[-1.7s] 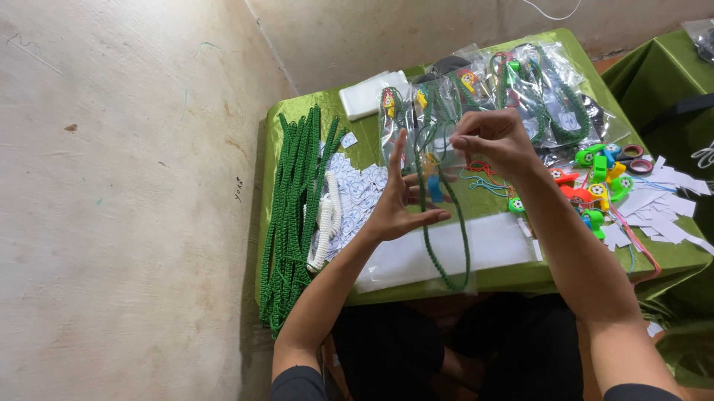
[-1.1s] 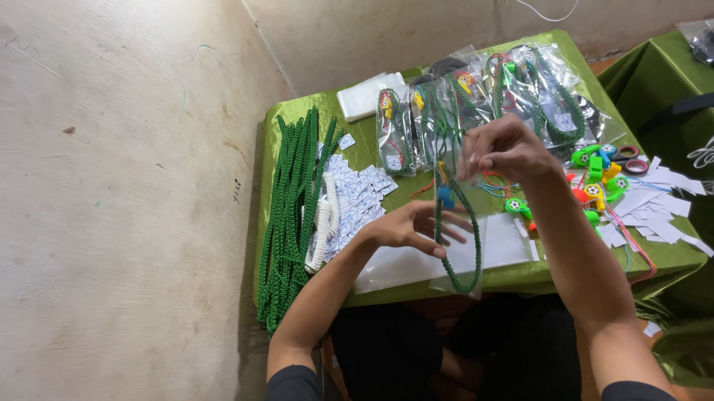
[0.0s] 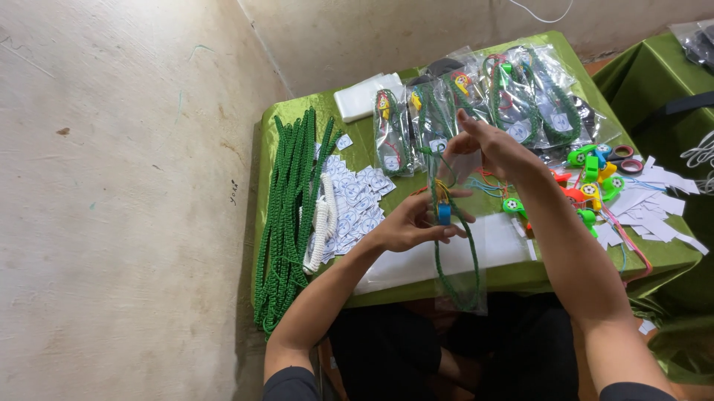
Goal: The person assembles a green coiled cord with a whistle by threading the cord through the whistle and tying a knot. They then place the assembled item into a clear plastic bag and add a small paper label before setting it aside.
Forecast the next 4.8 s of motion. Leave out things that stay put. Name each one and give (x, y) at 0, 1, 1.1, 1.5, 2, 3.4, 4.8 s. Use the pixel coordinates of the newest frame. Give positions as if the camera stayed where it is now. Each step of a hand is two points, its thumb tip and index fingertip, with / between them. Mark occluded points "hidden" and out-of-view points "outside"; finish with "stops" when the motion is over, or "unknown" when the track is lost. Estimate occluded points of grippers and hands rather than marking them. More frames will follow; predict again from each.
clear plastic bag: (459, 236) (457, 232) (454, 229) (448, 223) (448, 230) (444, 240) (441, 242)
green cord with blue whistle: (450, 224) (450, 222) (446, 219) (440, 213) (442, 217) (444, 222) (442, 228)
left hand: (453, 232)/(468, 191) (457, 233)/(464, 191) (452, 228)/(459, 183) (447, 224)/(449, 167) (446, 226)/(448, 172) (444, 222)/(450, 169) (448, 225)/(447, 157)
right hand: (467, 110)/(451, 163) (470, 172)/(449, 150) (466, 163)/(454, 143) (464, 133)/(466, 122) (450, 162)/(452, 169) (432, 182)/(458, 186) (459, 147)/(455, 137)

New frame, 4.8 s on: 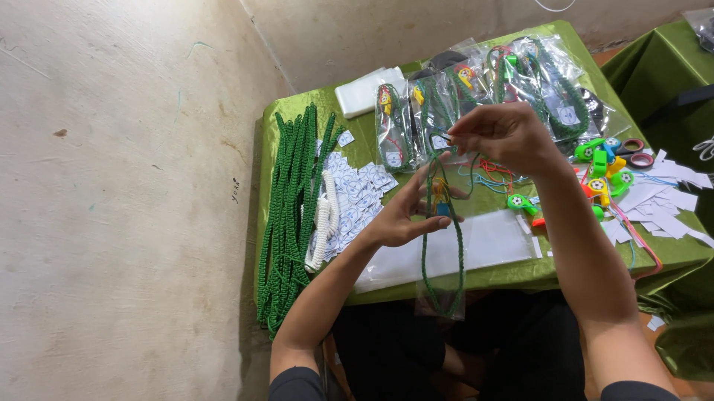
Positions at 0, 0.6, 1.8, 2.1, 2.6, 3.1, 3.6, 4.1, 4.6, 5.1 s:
clear plastic bag: (443, 239) (443, 239) (442, 239) (441, 240) (441, 239) (439, 238) (440, 236) (453, 259) (457, 244) (457, 225)
green cord with blue whistle: (443, 225) (441, 224) (440, 224) (439, 224) (438, 225) (436, 223) (436, 224) (450, 260) (452, 245) (452, 224)
left hand: (450, 223)/(447, 153) (448, 221)/(439, 150) (445, 219)/(440, 153) (445, 218)/(436, 149) (444, 214)/(434, 146) (443, 216)/(433, 143) (442, 214)/(429, 142) (407, 220)/(447, 159) (408, 230)/(462, 188) (448, 241)/(469, 200)
right hand: (461, 143)/(456, 133) (449, 156)/(452, 171) (452, 144)/(446, 139) (444, 152)/(442, 161) (441, 159)/(445, 165) (450, 154)/(454, 167) (449, 158)/(447, 161) (451, 201)/(455, 206) (456, 174)/(455, 182) (454, 141)/(451, 150)

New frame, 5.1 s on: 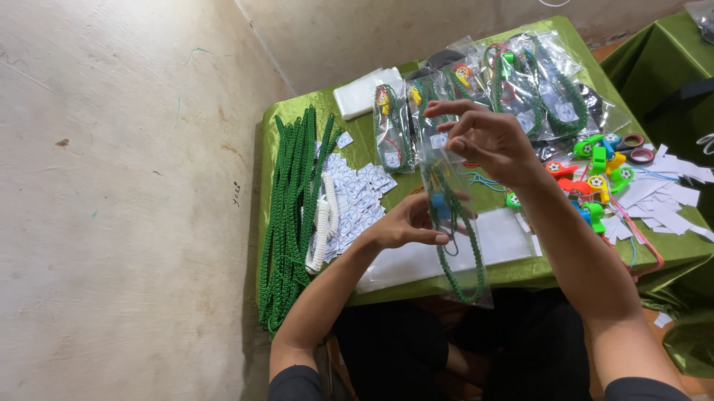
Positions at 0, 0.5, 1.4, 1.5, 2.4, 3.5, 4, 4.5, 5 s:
clear plastic bag: (455, 225) (431, 206) (459, 250) (459, 249) (454, 247) (446, 222) stops
green cord with blue whistle: (451, 224) (426, 206) (459, 246) (459, 246) (455, 245) (444, 217) stops
small paper label: hidden hidden hidden hidden (402, 190) (452, 115) (452, 153) (452, 182) (444, 240)
left hand: (447, 241)/(468, 199) (432, 210)/(437, 159) (459, 257)/(481, 211) (454, 255)/(475, 211) (454, 256)/(475, 215) (447, 214)/(452, 171) (447, 210)/(452, 170) (443, 208)/(447, 167) (428, 189)/(435, 157)
right hand: (450, 141)/(448, 150) (432, 124)/(423, 128) (389, 201)/(394, 198) (390, 202)/(400, 195) (409, 196)/(409, 188) (457, 118)/(456, 99) (451, 130)/(431, 113) (438, 143)/(429, 128) (437, 147)/(438, 151)

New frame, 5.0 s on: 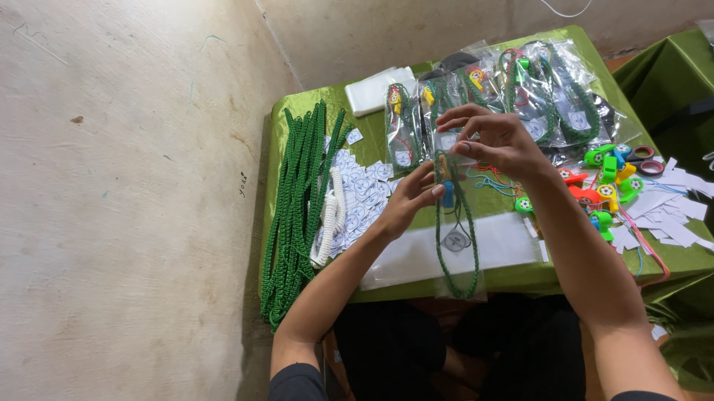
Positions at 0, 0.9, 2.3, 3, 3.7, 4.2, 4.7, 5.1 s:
clear plastic bag: (457, 219) (437, 221) (442, 228) (445, 230) (449, 223) (448, 221) stops
green cord with blue whistle: (454, 216) (433, 212) (435, 222) (439, 222) (444, 216) (443, 214) stops
small paper label: (456, 241) (452, 255) (459, 268) (463, 269) (474, 259) (469, 255) stops
left hand: (443, 189)/(450, 156) (403, 153)/(418, 146) (406, 159)/(394, 134) (408, 154)/(401, 144) (424, 166)/(416, 155) (420, 159)/(413, 148) stops
right hand: (455, 146)/(455, 150) (442, 153)/(446, 139) (435, 163)/(428, 150) (440, 160)/(440, 152) (443, 150)/(439, 143) (434, 171)/(424, 137) (438, 179)/(423, 155) (442, 156)/(431, 143)

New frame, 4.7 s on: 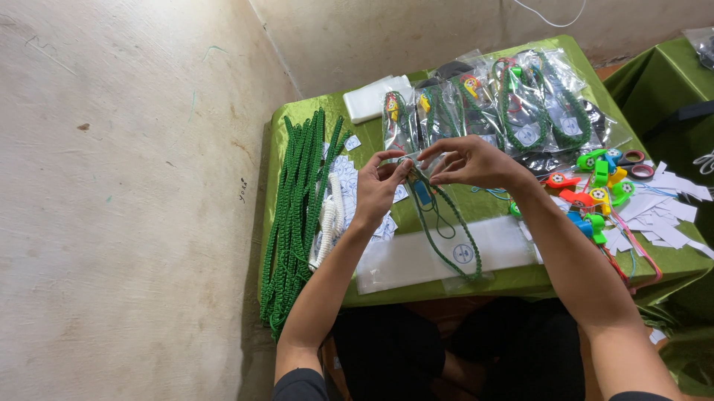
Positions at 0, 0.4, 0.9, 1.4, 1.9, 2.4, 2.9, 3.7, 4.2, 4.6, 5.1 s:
clear plastic bag: (442, 222) (443, 220) (448, 214) (453, 174) (465, 152) (464, 131) (475, 120) (472, 124) (481, 118) stops
green cord with blue whistle: (436, 215) (438, 213) (442, 207) (448, 167) (462, 142) (460, 126) (468, 114) (467, 123) (477, 116) stops
small paper label: (463, 254) (465, 253) (473, 247) (460, 218) (469, 192) (468, 162) (486, 150) (487, 152) (494, 147) stops
left hand: (413, 161)/(405, 153) (413, 163)/(406, 154) (418, 169)/(405, 148) (449, 221)/(452, 190) (451, 216)/(449, 179) (452, 204)/(449, 170) (476, 189)/(474, 160) (477, 189)/(476, 165) (476, 188)/(472, 162) (473, 189)/(470, 164) (329, 155)/(324, 152)
right hand: (433, 183)/(418, 160) (437, 161)/(427, 148) (439, 154)/(432, 146) (469, 111)/(466, 105) (488, 90)/(500, 66) (477, 75)/(475, 59) (475, 72)/(478, 66) (432, 87)/(449, 72) (429, 89)/(445, 70) (433, 74)/(441, 74) (470, 190)/(464, 185)

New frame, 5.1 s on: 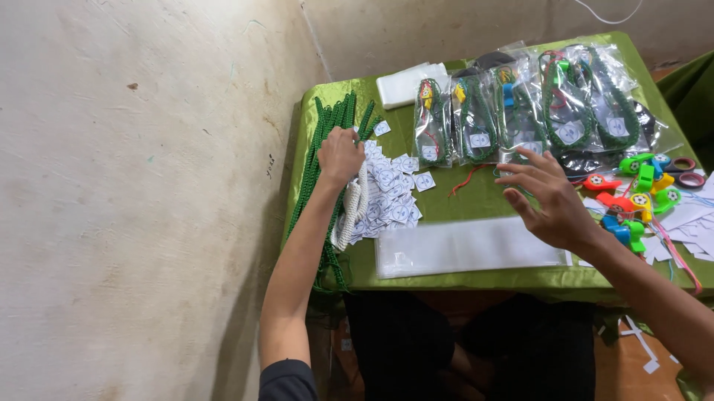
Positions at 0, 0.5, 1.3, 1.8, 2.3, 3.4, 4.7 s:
green braided cord: (332, 212) (337, 213) (446, 325) (520, 351) hidden (621, 389) (622, 393)
bundle of green braided cords: (311, 184) (311, 184) (311, 184) (311, 184) (325, 202) (327, 188) (324, 205)
left hand: (360, 145)/(354, 141) (360, 138)/(352, 143) (470, 324)/(463, 307) (351, 270)/(344, 245) (329, 240)/(326, 220) (317, 129)/(325, 116) (297, 211)/(298, 192)
right hand: (505, 193)/(498, 188) (524, 227)/(516, 224) (477, 311)/(451, 301) (588, 350)/(555, 340) unknown

